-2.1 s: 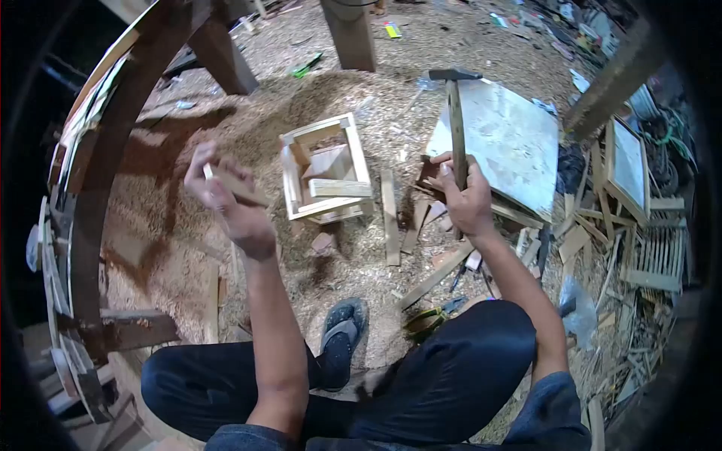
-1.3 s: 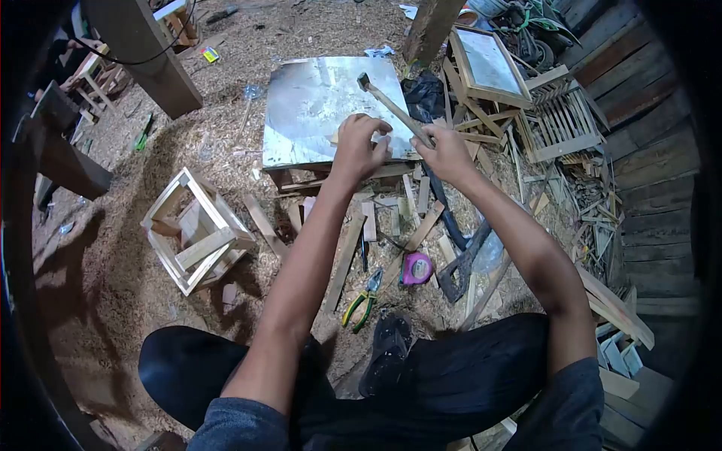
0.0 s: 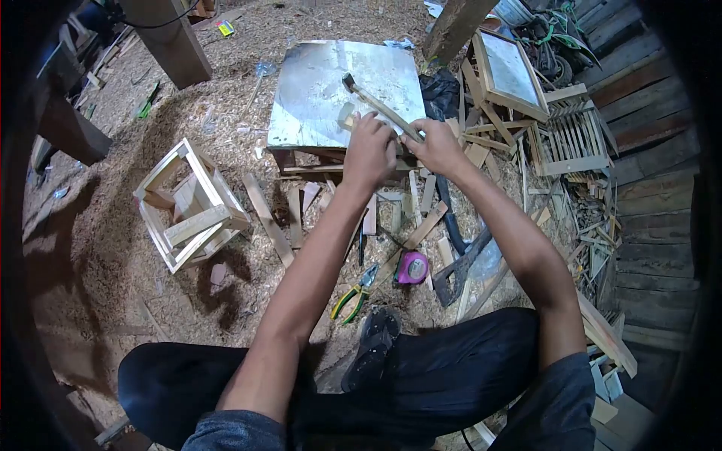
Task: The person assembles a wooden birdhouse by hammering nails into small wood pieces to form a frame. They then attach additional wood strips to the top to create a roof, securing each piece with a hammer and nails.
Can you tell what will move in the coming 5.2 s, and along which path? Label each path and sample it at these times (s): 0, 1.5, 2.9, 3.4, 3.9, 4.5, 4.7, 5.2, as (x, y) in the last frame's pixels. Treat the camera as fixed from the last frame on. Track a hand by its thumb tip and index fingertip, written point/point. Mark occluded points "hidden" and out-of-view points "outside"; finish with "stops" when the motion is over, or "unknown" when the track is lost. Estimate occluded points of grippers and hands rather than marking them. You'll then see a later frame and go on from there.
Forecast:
hammer with wooden handle: (380, 106) (399, 107) (431, 141) (425, 143) (433, 124) (420, 125) stops
right hand: (404, 137)/(408, 134) (417, 139)/(422, 142) (468, 185)/(464, 164) (462, 185)/(459, 167) (453, 169)/(462, 159) (438, 167)/(446, 158) stops

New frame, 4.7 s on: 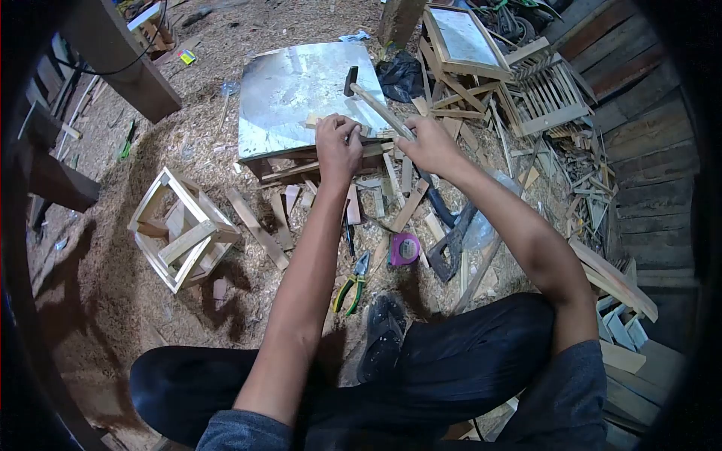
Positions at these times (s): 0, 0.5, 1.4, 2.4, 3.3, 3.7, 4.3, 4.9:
hammer with wooden handle: (378, 108) (379, 112) (346, 93) (345, 96) (343, 95) (344, 96) (344, 97) (373, 99)
short flat wood strip: (316, 122) (318, 120) (325, 109) (323, 108) (321, 108) (321, 109) (321, 108) (319, 114)
right hand: (396, 142)/(405, 132) (398, 142)/(406, 132) (368, 137)/(376, 119) (368, 139)/(374, 119) (367, 140)/(374, 119) (368, 140)/(375, 121) (368, 139)/(374, 120) (400, 136)/(401, 122)

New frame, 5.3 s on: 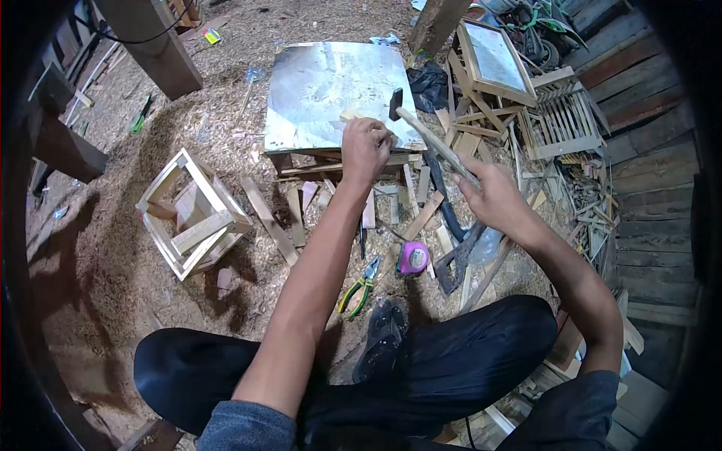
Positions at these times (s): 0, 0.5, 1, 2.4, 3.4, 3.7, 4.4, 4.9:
hammer with wooden handle: (429, 136) (431, 136) (429, 142) (381, 94) (382, 19) (343, 50) (321, 94) (288, 149)
short flat wood strip: (350, 116) (351, 117) (350, 117) (377, 132) (356, 78) (342, 116) (342, 155) (340, 208)
wooden birdhouse frame: (194, 214) (194, 214) (194, 214) (194, 214) (194, 214) (194, 212) (208, 220) (215, 244)
left hand: (391, 139)/(389, 137) (391, 138)/(390, 136) (390, 139)/(390, 136) (368, 136)/(366, 122) (312, 92)/(314, 83) (169, 221)/(167, 208) (234, 278)/(220, 260) (255, 254)/(227, 252)
right hand: (460, 179)/(454, 161) (461, 185)/(456, 162) (462, 185)/(458, 163) (397, 140)/(410, 120) (367, 60)/(373, 64) (340, 86)/(344, 94) (337, 143)/(340, 130) (329, 207)/(325, 174)

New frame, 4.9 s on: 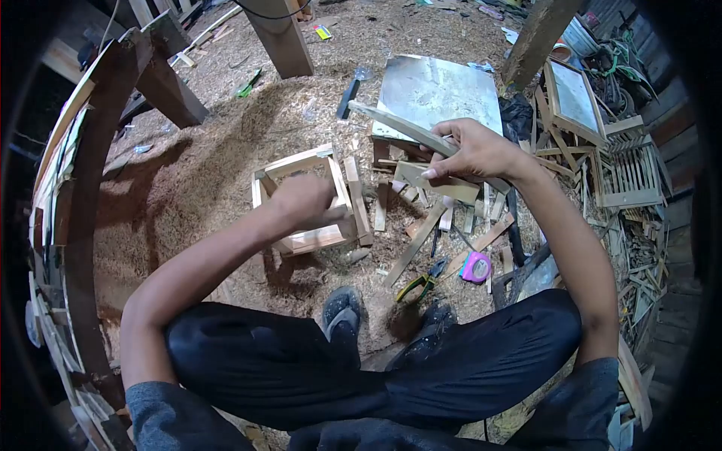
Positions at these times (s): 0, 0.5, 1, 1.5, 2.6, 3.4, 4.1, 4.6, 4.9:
hammer with wooden handle: (404, 126) (344, 140) (357, 126) (331, 124) (356, 153) (367, 146) (369, 177) (356, 174) (349, 183)
short flat wood strip: (435, 183) (380, 196) (348, 182) (334, 180) (334, 188) (338, 190) stops
left hand: (347, 212)/(321, 206) (354, 202)/(358, 205) (342, 215)/(346, 212) (316, 181)/(319, 170) (341, 206)/(344, 203) (341, 209)/(342, 206) stops
right hand: (428, 177)/(428, 154) (385, 185)/(388, 158) (348, 181)/(359, 164) (334, 174)/(341, 152) (350, 198)/(362, 184) (364, 221)/(377, 207) (349, 227)/(360, 220) (346, 221)/(355, 214) (345, 223)/(354, 215)

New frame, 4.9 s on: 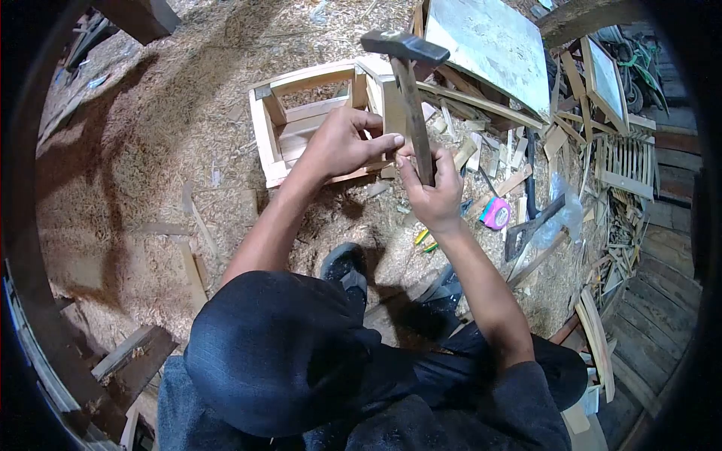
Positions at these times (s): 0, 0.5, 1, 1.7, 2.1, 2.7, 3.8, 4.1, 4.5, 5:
hammer with wooden handle: (413, 107) (413, 110) (420, 94) (435, 91) (432, 89) (451, 167) (471, 194) (468, 171) (457, 104) (549, 57)
short flat wood strip: (393, 113) (393, 116) (403, 109) (395, 102) (394, 103) (394, 103) (391, 107) (386, 114) (402, 107) (515, 41)
left hand: (398, 140)/(390, 141) (389, 149)/(385, 123) (384, 162)/(397, 138) (391, 151)/(392, 132) (393, 153)/(391, 142) (392, 149)/(393, 139) (392, 151)/(395, 143) (386, 154)/(382, 146) (407, 163)/(405, 153) (510, 70)/(507, 65)
right hand: (401, 159)/(415, 149) (401, 162)/(416, 150) (405, 152)/(417, 140) (412, 150)/(422, 140) (406, 150)/(419, 140) (459, 218)/(463, 204) (462, 244)/(469, 227) (462, 220)/(466, 207) (432, 165)/(438, 152) (519, 78)/(525, 76)

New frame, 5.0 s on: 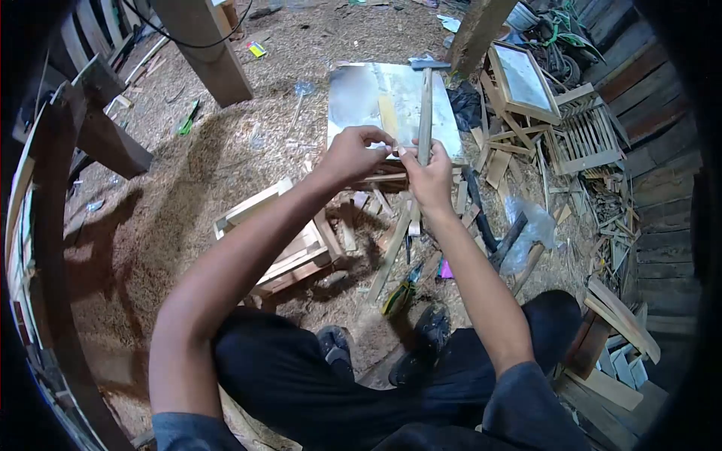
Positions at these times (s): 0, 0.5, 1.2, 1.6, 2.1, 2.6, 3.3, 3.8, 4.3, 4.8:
hammer with wooden handle: (425, 113) (419, 131) (434, 149) (432, 155) (434, 154) (435, 154) (439, 125) (393, 112) (359, 160) (333, 197)
short flat wood strip: (388, 118) (392, 126) (391, 124) (391, 124) (390, 123) (391, 123) (392, 127) (385, 123) (322, 175) (308, 212)
left hand: (389, 150)/(389, 144) (391, 148)/(390, 141) (398, 148)/(392, 145) (398, 148)/(392, 146) (399, 148)/(394, 145) (399, 147)/(393, 144) (391, 147)/(388, 140) (375, 160)/(374, 154) (288, 209)/(284, 151) (289, 199)/(299, 175)
right hand: (402, 150)/(412, 142) (407, 149)/(414, 150) (454, 186)/(451, 171) (456, 185)/(454, 179) (456, 184)/(455, 179) (457, 185)/(457, 180) (443, 162)/(452, 158) (390, 146)/(407, 138) (340, 208)/(351, 198) (318, 249)/(333, 234)

